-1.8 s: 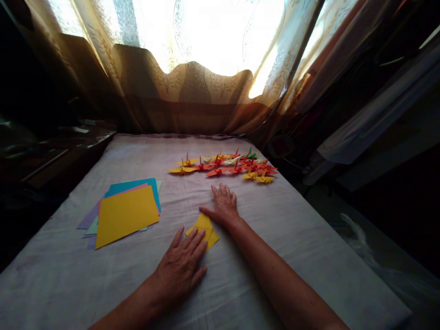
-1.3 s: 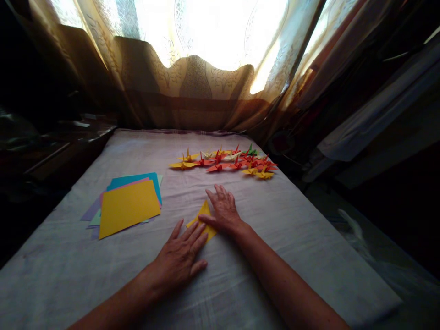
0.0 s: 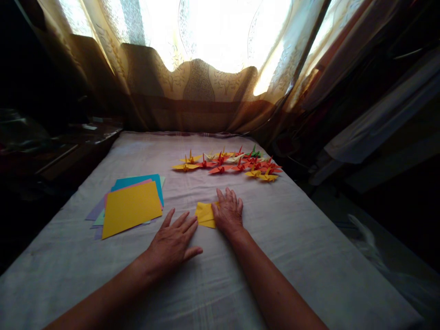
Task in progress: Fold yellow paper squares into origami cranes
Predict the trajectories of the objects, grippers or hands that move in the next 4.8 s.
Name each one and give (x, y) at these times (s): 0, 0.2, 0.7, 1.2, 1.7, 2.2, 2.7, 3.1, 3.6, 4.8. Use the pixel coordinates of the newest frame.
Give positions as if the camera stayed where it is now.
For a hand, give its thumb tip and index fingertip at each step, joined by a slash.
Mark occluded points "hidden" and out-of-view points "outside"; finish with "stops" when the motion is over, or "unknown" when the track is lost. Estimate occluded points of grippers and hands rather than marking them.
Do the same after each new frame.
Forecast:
partly folded yellow origami paper: (207, 214) (206, 216) (211, 215) (210, 217) (206, 215) (201, 219) (204, 216) (205, 215) (207, 217) (200, 230)
left hand: (203, 249)/(201, 226) (200, 239)/(195, 229) (203, 233)/(206, 217) (201, 228)/(205, 212) (196, 214)/(200, 213) (194, 213)/(195, 213) (203, 227)/(206, 216) (202, 218)/(203, 220) (202, 221)/(207, 213) (190, 229)/(194, 226)
right hand: (215, 205)/(218, 191) (220, 204)/(219, 192) (230, 209)/(221, 198) (223, 209)/(217, 205) (222, 207)/(217, 201) (213, 212)/(212, 205) (214, 215)/(209, 206) (215, 215)/(210, 210) (217, 216)/(214, 220) (200, 250)/(199, 218)

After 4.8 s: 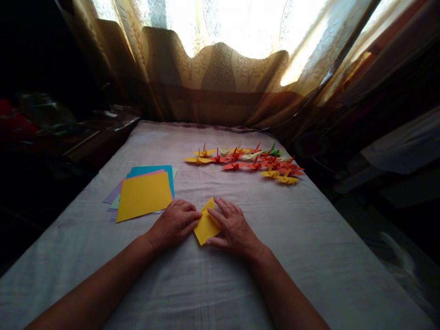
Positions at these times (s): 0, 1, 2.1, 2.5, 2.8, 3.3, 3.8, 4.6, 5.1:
partly folded yellow origami paper: (207, 224) (207, 223) (209, 218) (210, 219) (209, 215) (208, 216) (210, 218) (207, 220) (206, 220)
left hand: (198, 221)/(201, 219) (199, 234)/(205, 215) (199, 211)/(204, 209) (208, 208)/(202, 212) (207, 206)/(200, 212) (207, 205)/(202, 210) (207, 208)/(204, 212) (204, 206)/(204, 213) (209, 203)/(206, 210)
right hand: (206, 242)/(207, 211) (216, 223)/(212, 223) (218, 211)/(213, 211) (219, 209)/(215, 209) (224, 208)/(220, 212) (217, 215)/(216, 215) (219, 211)/(216, 215) (213, 213)/(210, 213) (216, 213)/(212, 214)

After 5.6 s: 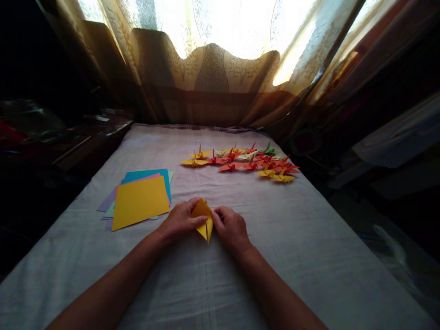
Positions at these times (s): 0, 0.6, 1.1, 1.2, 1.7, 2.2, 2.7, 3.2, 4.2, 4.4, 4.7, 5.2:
right hand: (214, 213)/(213, 217) (213, 214)/(213, 218) (210, 215)/(207, 214) (208, 217)/(204, 214) (202, 224)/(198, 219) (201, 223)/(196, 217) (211, 219)/(201, 212) (211, 214)/(203, 211) (217, 232)/(218, 227) stops

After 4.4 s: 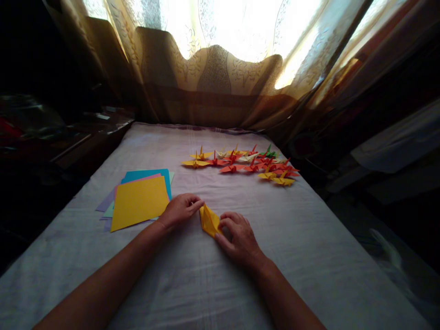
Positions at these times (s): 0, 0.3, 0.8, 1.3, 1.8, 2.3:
left hand: (203, 201)/(201, 209) (202, 201)/(200, 208) (199, 203)/(197, 206) (203, 206)/(199, 209) (204, 206)/(197, 211) (202, 212)/(205, 200)
right hand: (219, 234)/(220, 230) (218, 236)/(219, 231) (218, 235)/(218, 230) (218, 234)/(218, 230) (216, 234)/(216, 224) (216, 238)/(212, 221)

